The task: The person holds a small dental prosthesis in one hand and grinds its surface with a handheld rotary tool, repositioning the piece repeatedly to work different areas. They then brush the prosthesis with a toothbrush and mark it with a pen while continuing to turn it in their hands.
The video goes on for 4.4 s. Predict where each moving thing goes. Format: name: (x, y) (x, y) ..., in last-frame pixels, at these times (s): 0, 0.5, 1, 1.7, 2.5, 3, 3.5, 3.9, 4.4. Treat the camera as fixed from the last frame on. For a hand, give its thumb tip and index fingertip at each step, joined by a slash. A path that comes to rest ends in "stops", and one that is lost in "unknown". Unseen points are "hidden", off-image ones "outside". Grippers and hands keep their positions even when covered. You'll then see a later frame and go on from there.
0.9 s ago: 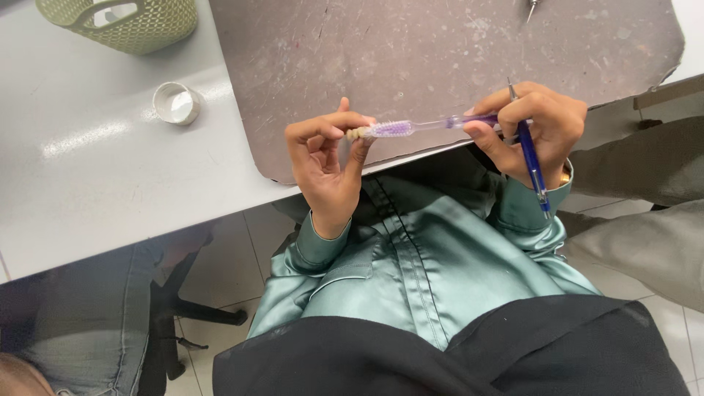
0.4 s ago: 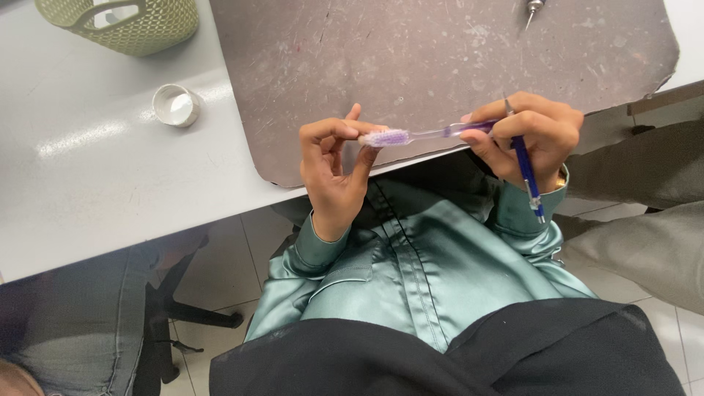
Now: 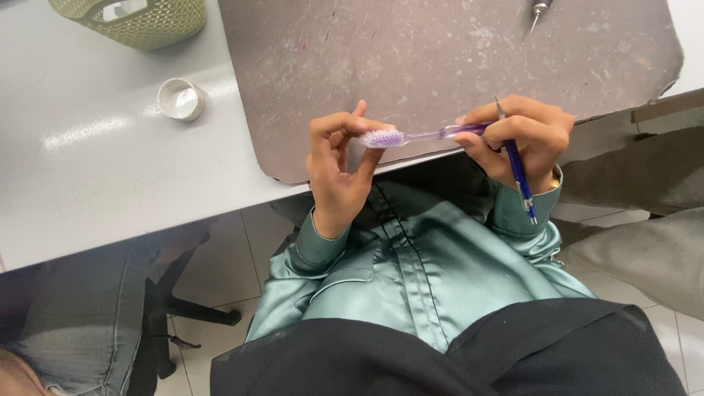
small ivory dental prosthesis: (370, 132) (366, 123) (350, 118) (356, 124) (363, 131) (359, 129) (369, 134) (358, 118) (372, 115)
purple toothbrush: (443, 133) (447, 110) (436, 108) (422, 118) (424, 91) stops
blue mechanical pen: (516, 163) (519, 138) (511, 129) (499, 135) (515, 123) (417, 183) (415, 181) (458, 158) (446, 130)
left hand: (382, 139)/(357, 126) (370, 125)/(341, 113) (364, 122)/(331, 110) (373, 127)/(342, 108) (364, 133)/(343, 133) (367, 129)/(348, 128) (370, 128)/(353, 129) (362, 123)/(342, 129) (370, 117)/(351, 114)
right hand: (458, 137)/(490, 139) (457, 113)/(487, 118) (447, 110)/(477, 113) (440, 118)/(469, 116) (481, 92)/(504, 81) (371, 189)/(392, 159) (367, 188)/(391, 158) (401, 148)/(430, 132) (386, 119)/(423, 106)

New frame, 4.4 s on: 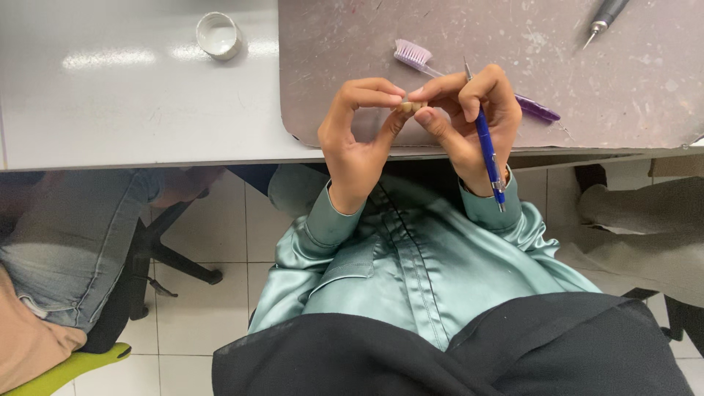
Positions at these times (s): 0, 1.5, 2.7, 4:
small ivory dental prosthesis: (411, 106) (412, 121) (408, 122) (406, 104)
blue mechanical pen: (485, 139) (474, 158) (458, 163) (486, 172)
left hand: (409, 108)/(391, 99) (409, 125)/(401, 113) (401, 122)/(399, 111) (402, 111)/(399, 97)
right hand: (424, 113)/(467, 108) (425, 120)/(461, 123) (412, 126)/(449, 134) (480, 135)/(472, 117)

